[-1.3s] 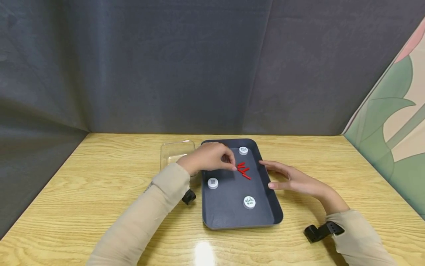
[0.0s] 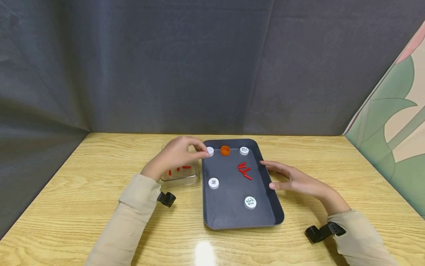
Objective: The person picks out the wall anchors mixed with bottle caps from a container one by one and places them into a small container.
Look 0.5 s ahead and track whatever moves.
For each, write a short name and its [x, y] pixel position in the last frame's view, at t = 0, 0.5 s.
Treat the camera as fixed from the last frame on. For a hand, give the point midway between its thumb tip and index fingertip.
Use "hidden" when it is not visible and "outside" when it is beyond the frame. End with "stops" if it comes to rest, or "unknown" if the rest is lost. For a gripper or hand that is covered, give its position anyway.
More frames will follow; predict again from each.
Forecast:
red wall anchor: [208, 153] [199, 150]
left hand: [213, 156] [204, 151]

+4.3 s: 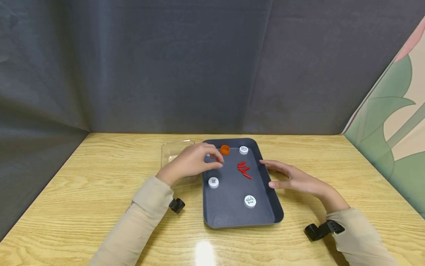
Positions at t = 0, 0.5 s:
left hand: [227, 166] [239, 171]

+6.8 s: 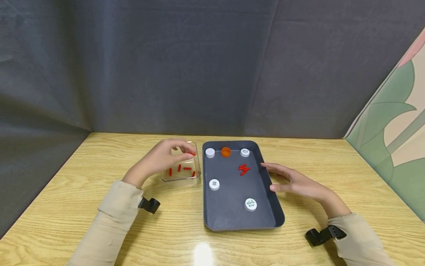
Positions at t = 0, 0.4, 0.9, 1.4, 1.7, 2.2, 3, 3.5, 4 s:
red wall anchor: [193, 154] [183, 151] [182, 152] [180, 154] [181, 156] [187, 163] [187, 163] hidden hidden
left hand: [199, 155] [189, 152] [187, 153] [187, 155] [187, 155] [188, 155] [198, 155] [207, 158] [220, 161]

